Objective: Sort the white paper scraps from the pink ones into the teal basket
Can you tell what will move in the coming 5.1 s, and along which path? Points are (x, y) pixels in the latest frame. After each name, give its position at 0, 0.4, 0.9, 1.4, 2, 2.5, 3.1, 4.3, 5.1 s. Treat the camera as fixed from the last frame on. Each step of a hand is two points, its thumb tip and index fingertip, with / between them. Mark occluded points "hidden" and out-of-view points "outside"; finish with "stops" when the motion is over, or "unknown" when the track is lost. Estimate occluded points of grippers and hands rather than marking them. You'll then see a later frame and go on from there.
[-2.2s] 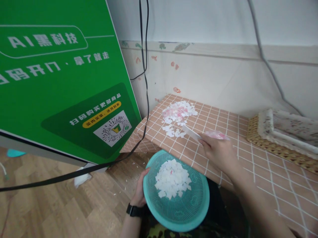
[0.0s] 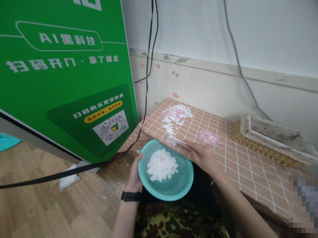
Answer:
white scraper card: (179, 142) (176, 144) (183, 131) (180, 136) (171, 143) (180, 134) (188, 131) (185, 137) (189, 133)
bunch of white paper scraps: (172, 140) (171, 145) (163, 165) (162, 165) (162, 164) (161, 165) (160, 166) stops
right hand: (190, 148)/(184, 141) (188, 151)/(181, 145) (194, 136)/(190, 131) (192, 140)/(187, 135) (185, 148)/(179, 141) (190, 135)/(187, 131) (194, 126)/(193, 123) (193, 135)/(192, 131) (196, 130)/(195, 127)

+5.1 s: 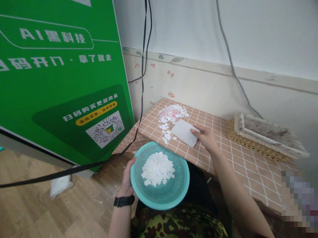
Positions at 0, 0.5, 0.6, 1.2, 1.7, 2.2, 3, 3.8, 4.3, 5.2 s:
teal plastic basket: (160, 176) (160, 174) (160, 174) (160, 170) (159, 169) (159, 167) (153, 164) (154, 167) (153, 167) (152, 166)
white scraper card: (185, 133) (187, 135) (187, 138) (179, 139) (186, 136) (176, 143) (173, 131) (172, 125) (175, 127) (168, 130)
bunch of white paper scraps: (158, 169) (158, 167) (157, 167) (157, 164) (156, 163) (156, 162) (151, 160) (152, 162) (151, 162) (150, 161)
left hand: (138, 159)/(141, 158) (138, 159)/(141, 157) (138, 159)/(141, 158) (139, 156)/(143, 155) (138, 155)/(143, 154) (137, 153)/(141, 152) (133, 150)/(136, 148) (134, 155)/(137, 154) (132, 154)/(136, 152) (131, 152)/(135, 150)
right hand: (192, 130)/(192, 126) (194, 133)/(193, 128) (195, 135)/(193, 131) (187, 136)/(185, 132) (194, 133)/(193, 129) (185, 138)/(182, 135) (179, 128)/(178, 125) (178, 122)/(177, 118) (181, 124)/(181, 120) (174, 126)/(173, 122)

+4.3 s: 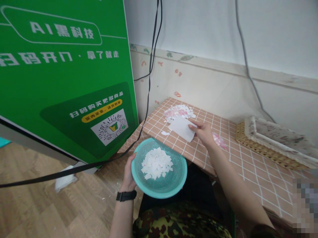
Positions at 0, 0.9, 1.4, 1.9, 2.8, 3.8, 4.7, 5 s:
white scraper card: (182, 128) (174, 131) (183, 126) (180, 127) (183, 130) (182, 130) (187, 128) (186, 129)
right hand: (189, 125)/(188, 121) (182, 127)/(180, 123) (190, 124)/(190, 120) (187, 125)/(186, 121) (189, 126)/(189, 123) (190, 127)/(189, 123) (195, 126)/(193, 121) (193, 128)/(192, 123)

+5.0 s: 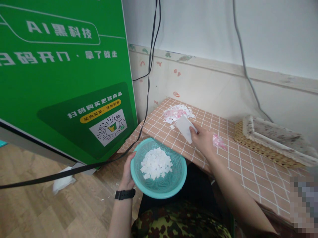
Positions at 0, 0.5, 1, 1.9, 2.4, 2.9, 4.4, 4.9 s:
white scraper card: (185, 129) (182, 130) (175, 136) (193, 120) (190, 119) (189, 120) (189, 122) (192, 122)
left hand: (137, 154)/(141, 153) (137, 154)/(141, 153) (138, 152)/(143, 151) (142, 156)/(145, 155) stops
right hand: (192, 128)/(191, 123) (189, 127)/(189, 123) (182, 133)/(179, 129) (202, 119)/(200, 116) (197, 119)/(196, 116) (197, 119)/(195, 116) (198, 122)/(196, 119) (201, 121)/(199, 118)

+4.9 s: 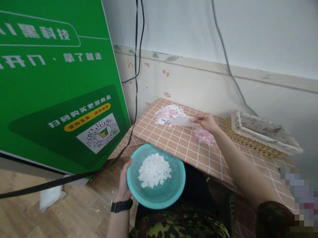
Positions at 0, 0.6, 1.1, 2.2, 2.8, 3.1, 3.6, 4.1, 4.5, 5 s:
teal plastic basket: (156, 177) (156, 177) (156, 177) (169, 186) (179, 191) (177, 188) stops
white scraper card: (183, 122) (182, 123) (177, 124) (177, 133) (190, 121) (189, 122) stops
bunch of white paper scraps: (154, 170) (154, 170) (155, 171) (166, 178) (175, 182) (174, 180) stops
left hand: (134, 162)/(137, 161) (135, 162)/(137, 161) (135, 162)/(138, 161) (146, 165)/(150, 164) (156, 168)/(161, 169) (154, 167)/(158, 169) stops
right hand: (191, 120)/(190, 117) (190, 122)/(188, 120) (184, 123)/(182, 120) (181, 146)/(174, 137) (196, 118)/(193, 115) (194, 120)/(191, 118) (195, 121)/(193, 117) (194, 122)/(192, 119) (194, 122)/(191, 119) (196, 122)/(194, 119)

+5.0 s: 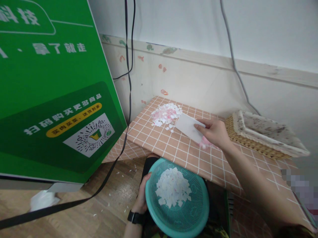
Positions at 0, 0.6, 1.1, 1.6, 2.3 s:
white scraper card: (190, 128) (186, 130) (182, 124) (186, 128) (186, 126)
right hand: (198, 125)/(194, 120) (193, 129)/(189, 125) (188, 123)/(185, 119) (193, 124)/(189, 122) (192, 123)/(188, 120)

